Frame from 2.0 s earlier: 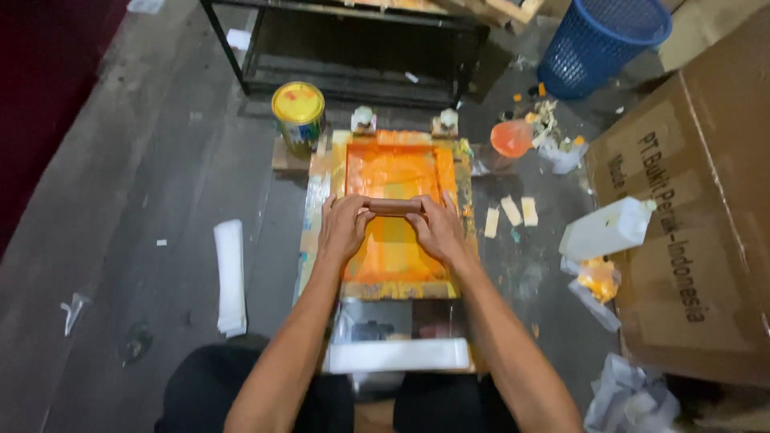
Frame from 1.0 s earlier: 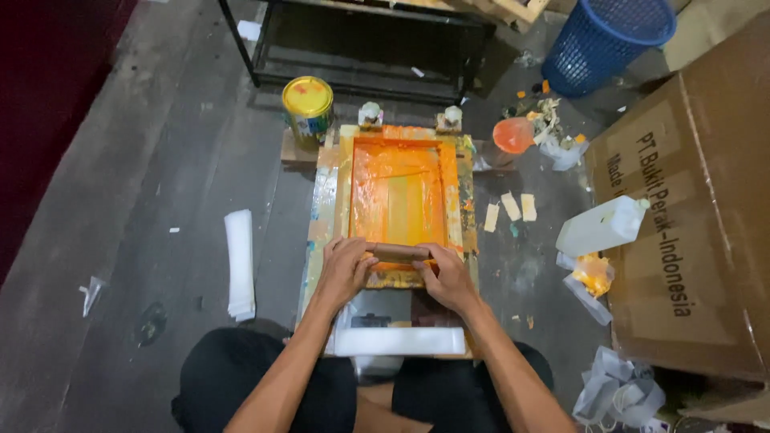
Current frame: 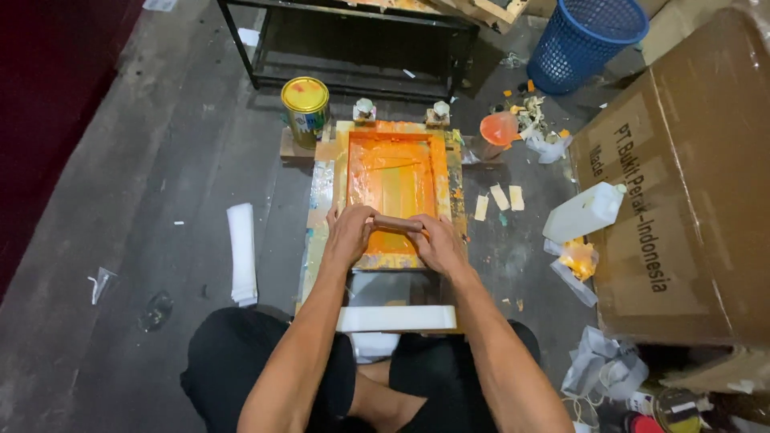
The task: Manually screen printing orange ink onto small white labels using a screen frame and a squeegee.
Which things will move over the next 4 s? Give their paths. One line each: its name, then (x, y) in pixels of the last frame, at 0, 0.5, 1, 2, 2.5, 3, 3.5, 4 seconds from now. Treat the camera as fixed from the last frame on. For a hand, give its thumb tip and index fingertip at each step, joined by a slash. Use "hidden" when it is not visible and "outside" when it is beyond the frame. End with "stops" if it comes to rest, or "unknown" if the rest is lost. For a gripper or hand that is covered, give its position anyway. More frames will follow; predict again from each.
wooden-handled squeegee: (396, 224) (397, 217) (394, 192) (394, 188) (394, 187) (394, 234) (398, 231) (393, 180)
left hand: (369, 225)/(376, 217) (370, 221)/(376, 215) (372, 189)/(377, 185) (373, 188)/(379, 183) (372, 188)/(379, 177) (370, 236)/(375, 225) (373, 232)/(377, 230) (370, 181)/(379, 171)
right hand: (416, 234)/(410, 228) (419, 221)/(412, 215) (413, 197)/(408, 188) (413, 192)/(406, 183) (401, 192)/(405, 180) (399, 238)/(404, 227) (407, 238)/(406, 230) (402, 185)/(405, 175)

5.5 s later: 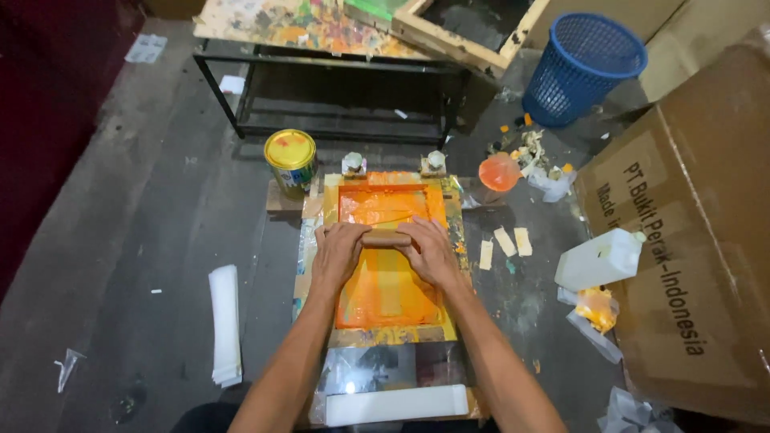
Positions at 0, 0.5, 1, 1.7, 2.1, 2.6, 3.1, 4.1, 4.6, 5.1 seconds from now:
wooden-handled squeegee: (385, 239) (387, 259) (391, 308) (386, 232) (387, 265) (390, 295) (386, 235) (386, 294) (387, 242) (384, 257)
left hand: (361, 239)/(371, 230) (361, 264)/(371, 250) (370, 317)/(372, 304) (360, 234)/(370, 224) (361, 267)/(369, 256) (371, 305)/(368, 297) (360, 237)/(370, 225) (367, 305)/(366, 296) (361, 243)/(371, 232) (360, 259)/(369, 250)
right hand: (399, 245)/(398, 230) (389, 274)/(399, 251) (393, 316)/(405, 306) (404, 233)/(399, 225) (388, 275)/(398, 255) (391, 304)/(409, 299) (396, 241)/(395, 228) (397, 306)/(400, 294) (408, 247)/(399, 235) (396, 262)/(398, 252)

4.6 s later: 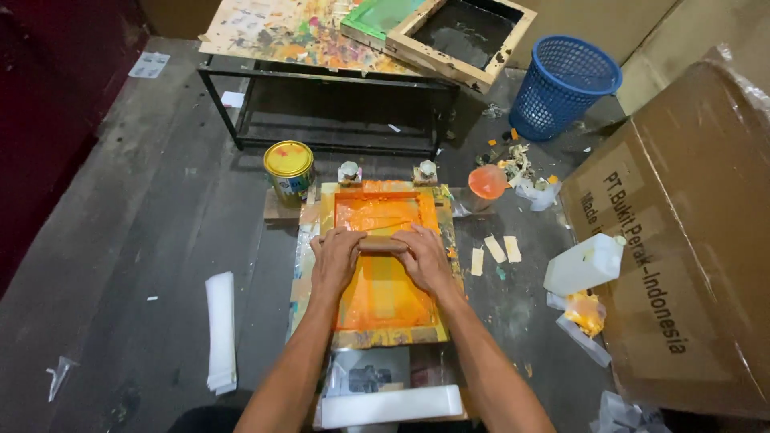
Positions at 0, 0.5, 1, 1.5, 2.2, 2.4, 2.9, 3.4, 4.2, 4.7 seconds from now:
wooden-handled squeegee: (381, 245) (379, 259) (379, 298) (377, 252) (378, 280) (380, 300) (379, 270) (376, 249) (383, 299) (375, 242)
left hand: (356, 246)/(366, 235) (355, 261)/(363, 253) (357, 309)/(359, 300) (353, 253)/(365, 244) (352, 284)/(360, 272) (355, 305)/(361, 293) (357, 270)/(365, 259) (350, 250)/(361, 240) (360, 308)/(362, 304) (351, 243)/(362, 232)
right hand: (402, 250)/(393, 238) (391, 264)/(392, 254) (391, 308)/(395, 297) (394, 258)/(390, 244) (393, 286)/(394, 273) (395, 305)/(395, 295) (400, 272)/(392, 263) (385, 257)/(389, 242) (393, 308)/(397, 299) (390, 247)/(387, 234)

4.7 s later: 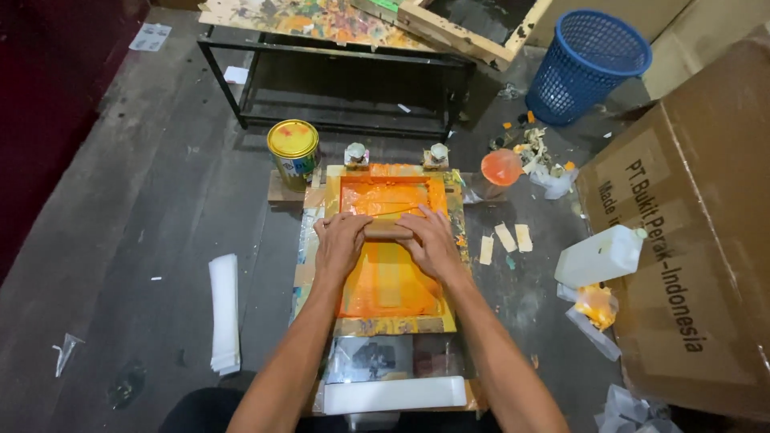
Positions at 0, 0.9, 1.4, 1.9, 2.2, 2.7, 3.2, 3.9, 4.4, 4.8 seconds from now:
wooden-handled squeegee: (386, 231) (390, 291) (390, 246) (386, 243) (387, 278) (392, 295) (388, 222) (388, 288) (390, 264) (385, 237)
left hand: (361, 231)/(372, 220) (361, 297)/(367, 289) (364, 248)/(374, 235) (360, 243)/(371, 232) (361, 280)/(368, 268) (365, 294)/(369, 293) (363, 223)/(373, 212) (358, 290)/(364, 286) (365, 266)/(372, 254) (360, 238)/(370, 230)
right hand: (402, 237)/(398, 223) (402, 299)/(402, 290) (406, 253)/(402, 239) (401, 250)/(400, 235) (401, 288)/(402, 273) (406, 301)/(403, 292) (410, 227)/(400, 212) (403, 295)/(402, 286) (408, 270)/(404, 255) (408, 241)/(403, 230)

